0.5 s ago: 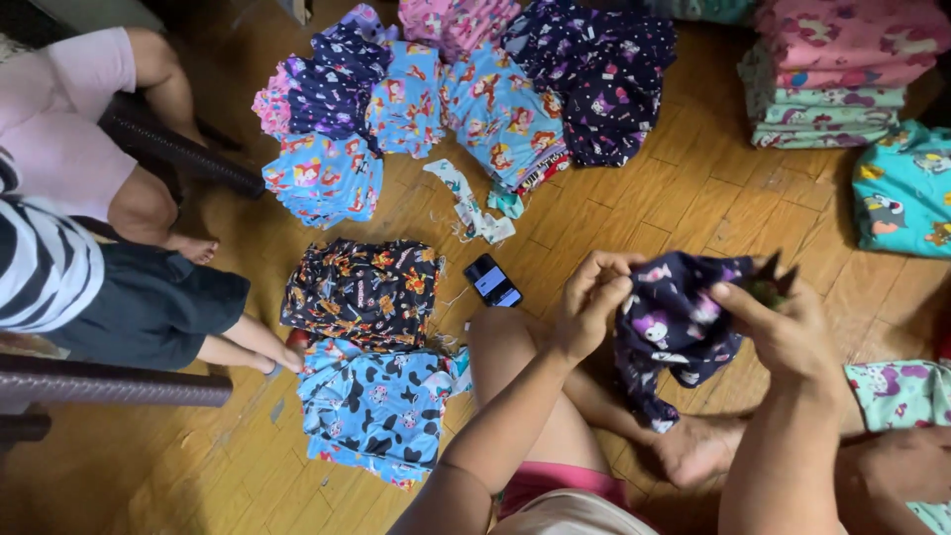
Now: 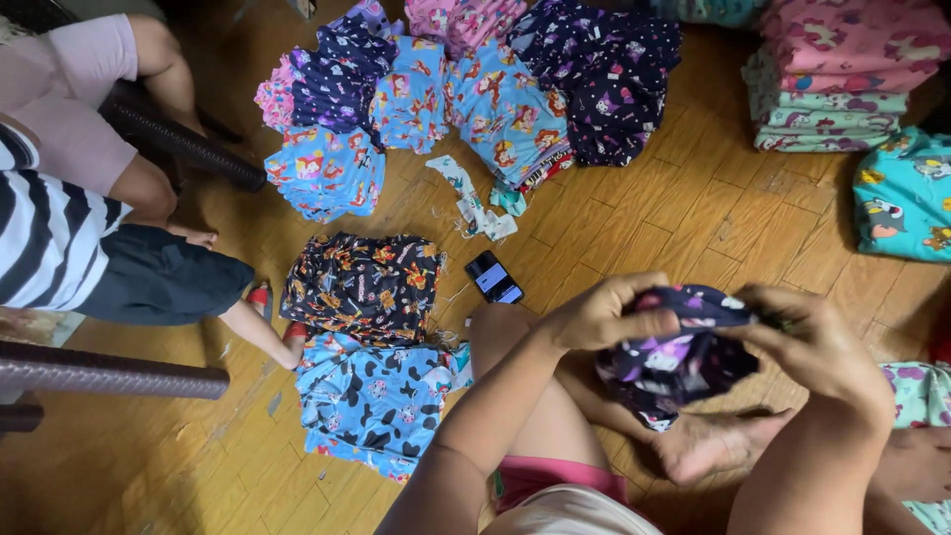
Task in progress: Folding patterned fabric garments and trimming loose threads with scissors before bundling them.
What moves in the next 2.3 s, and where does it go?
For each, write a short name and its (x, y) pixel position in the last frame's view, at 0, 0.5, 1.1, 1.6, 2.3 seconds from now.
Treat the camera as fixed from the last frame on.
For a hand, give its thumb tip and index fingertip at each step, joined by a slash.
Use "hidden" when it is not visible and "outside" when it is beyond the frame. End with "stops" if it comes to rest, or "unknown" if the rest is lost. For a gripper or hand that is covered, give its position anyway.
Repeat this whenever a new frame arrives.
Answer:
dark navy cartoon-print garment: (678, 349) (678, 329) (632, 293) (629, 299) (634, 307)
small thread snips: (776, 317) (815, 295) (701, 263) (694, 258) (688, 275)
left hand: (671, 328)/(677, 316) (641, 306)/(643, 287) (647, 256)/(644, 212) (637, 233)/(618, 215) (651, 259)/(641, 242)
right hand: (737, 336)/(729, 312) (766, 302)/(765, 284) (664, 268)/(670, 265) (671, 261)/(685, 235) (655, 258)/(655, 248)

